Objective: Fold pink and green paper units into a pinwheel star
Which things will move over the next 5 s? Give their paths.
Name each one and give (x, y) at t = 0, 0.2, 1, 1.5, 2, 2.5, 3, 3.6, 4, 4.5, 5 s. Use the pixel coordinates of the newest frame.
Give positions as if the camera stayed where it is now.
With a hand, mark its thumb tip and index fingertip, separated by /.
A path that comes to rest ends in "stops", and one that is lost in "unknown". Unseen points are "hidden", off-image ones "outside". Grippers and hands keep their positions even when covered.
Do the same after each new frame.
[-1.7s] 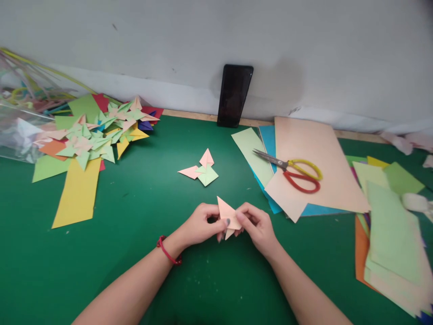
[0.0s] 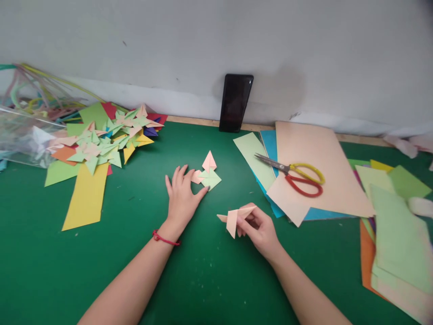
folded pink paper point unit: (235, 218) (237, 213) (257, 185) (260, 187) (260, 189) (255, 192) (253, 194) (251, 196) stops
green and pink paper pinwheel star: (208, 178) (209, 181) (216, 184) (221, 194) (222, 195) (226, 203) (228, 207) (227, 205) stops
left hand: (204, 186)/(195, 171) (208, 191)/(199, 176) (213, 191)/(209, 189) (217, 200)/(221, 194) (219, 200)/(222, 194) (221, 207)/(225, 202) (223, 212)/(229, 207) (222, 207)/(225, 206) (221, 204)/(224, 203) stops
right hand: (237, 218)/(237, 220) (239, 212)/(236, 212) (256, 186)/(254, 188) (258, 190)/(259, 184) (257, 189)/(256, 188) (255, 190)/(256, 182) (250, 193)/(251, 188) (243, 197)/(244, 194) (240, 197)/(242, 193) (245, 195)/(240, 196) (244, 195)/(238, 196)

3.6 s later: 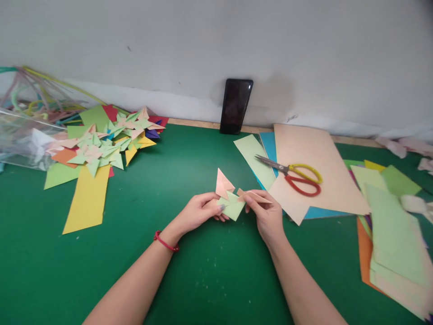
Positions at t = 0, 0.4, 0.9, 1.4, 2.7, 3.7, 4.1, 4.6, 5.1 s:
folded pink paper point unit: (253, 196) (252, 197) (252, 196) (251, 197) (263, 195) (231, 205) (228, 207) (231, 204) (232, 204)
green and pink paper pinwheel star: (231, 204) (230, 203) (230, 203) (229, 202) (237, 190) (217, 192) stops
left hand: (225, 206)/(228, 206) (224, 204)/(227, 204) (224, 203)/(227, 202) (223, 202)/(227, 202) (203, 184)/(206, 175) (219, 196)/(222, 192) (220, 198)/(223, 197) (224, 198)/(227, 195) (225, 198)/(226, 194)
right hand: (246, 196)/(246, 194) (243, 197)/(244, 193) (248, 194)/(242, 196) (246, 195)/(241, 196) (253, 194)/(253, 192) (251, 201)/(240, 192) (232, 208)/(230, 208) (236, 204)/(231, 200) (234, 204)/(231, 203)

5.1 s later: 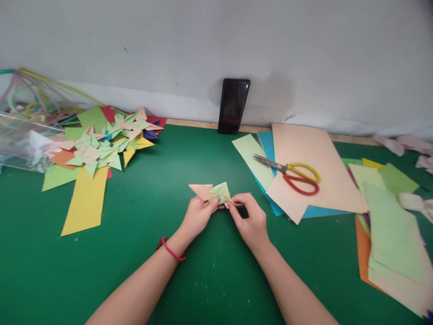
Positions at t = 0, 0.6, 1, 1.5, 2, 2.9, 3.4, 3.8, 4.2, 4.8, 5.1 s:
folded pink paper point unit: (231, 204) (232, 202) (231, 204) (231, 209) (230, 209) (229, 208) (230, 210) (231, 211) stops
left hand: (223, 198)/(224, 194) (222, 198)/(226, 201) (221, 198)/(226, 198) (222, 200)/(224, 202) (218, 197)/(222, 199) (219, 197)/(225, 197) (220, 198)/(225, 199) (220, 199)/(225, 200) (220, 200)/(221, 204) (220, 199)/(224, 201) (220, 200)/(224, 199)

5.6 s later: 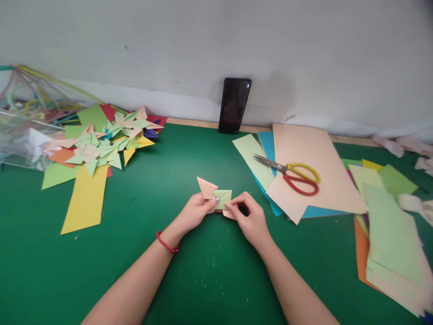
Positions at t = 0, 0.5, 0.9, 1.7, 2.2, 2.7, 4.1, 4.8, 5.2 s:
folded pink paper point unit: (229, 212) (229, 212) (229, 212) (229, 212) (230, 213) (230, 215) (230, 209) (231, 201) (224, 207)
green and pink paper pinwheel star: (221, 198) (220, 198) (220, 198) (220, 198) (220, 199) (220, 199) (219, 196) (244, 184) (230, 193)
left hand: (220, 199)/(223, 199) (225, 204)/(225, 198) (224, 204)/(225, 198) (225, 204)/(223, 197) (224, 204)/(223, 197) (225, 206)/(226, 194) (219, 198)/(221, 191) (227, 209)/(230, 192) (226, 204)/(227, 202)
right hand: (229, 205)/(231, 208) (229, 205)/(231, 208) (229, 204)/(230, 208) (230, 204)/(230, 207) (231, 203)/(230, 207) (232, 204)/(233, 200) (229, 206)/(231, 200) (239, 197)/(239, 191) (229, 205)/(227, 202)

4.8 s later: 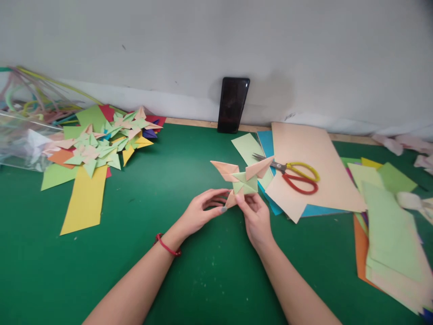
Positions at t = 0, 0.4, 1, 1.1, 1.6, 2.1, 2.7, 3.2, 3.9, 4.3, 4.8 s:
folded pink paper point unit: (231, 200) (223, 206) (225, 214) (226, 214) stops
green and pink paper pinwheel star: (244, 183) (229, 193) (232, 200) (233, 198) stops
left hand: (226, 208)/(229, 191) (225, 203)/(226, 201) (226, 209)/(227, 210) (226, 209)/(227, 207) (224, 204)/(222, 210) (227, 208)/(226, 216) (229, 209)/(228, 216) (227, 208)/(223, 217) (226, 207)/(233, 219) (227, 207)/(232, 218) (228, 209)/(229, 222)
right hand: (238, 197)/(239, 190) (228, 205)/(227, 202) (226, 205)/(226, 201) (228, 204)/(228, 200) (230, 203)/(229, 197) (230, 203)/(229, 196) (231, 204)/(230, 197) (230, 203)/(230, 197) (230, 204)/(229, 198) (230, 203)/(230, 199) (234, 202)/(229, 198)

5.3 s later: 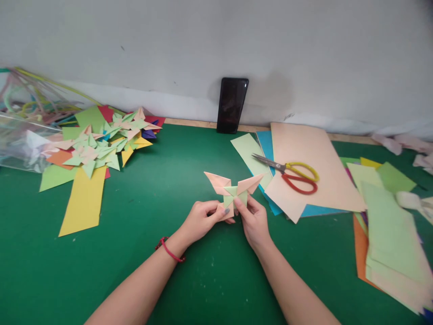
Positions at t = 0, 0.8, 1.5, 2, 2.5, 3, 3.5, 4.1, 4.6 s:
folded pink paper point unit: (226, 212) (221, 211) (196, 191) (196, 180) stops
green and pink paper pinwheel star: (234, 195) (229, 196) (202, 176) (204, 168) stops
small pink paper square: (287, 196) (287, 196) (287, 196) (282, 192) (235, 194) stops
left hand: (228, 209)/(232, 219) (226, 206)/(224, 211) (200, 187)/(196, 178) (199, 190)/(192, 174) (220, 206)/(230, 197) (215, 198)/(219, 188) (237, 221)/(234, 195) (239, 225)/(236, 197) (237, 222)/(239, 201)
right hand: (236, 200)/(233, 205) (230, 203)/(227, 206) (269, 198)/(267, 176) (268, 197)/(263, 176) (239, 213)/(232, 206) (242, 196)/(242, 190) (242, 196)/(238, 192) (240, 198)/(236, 191) (251, 203)/(242, 191)

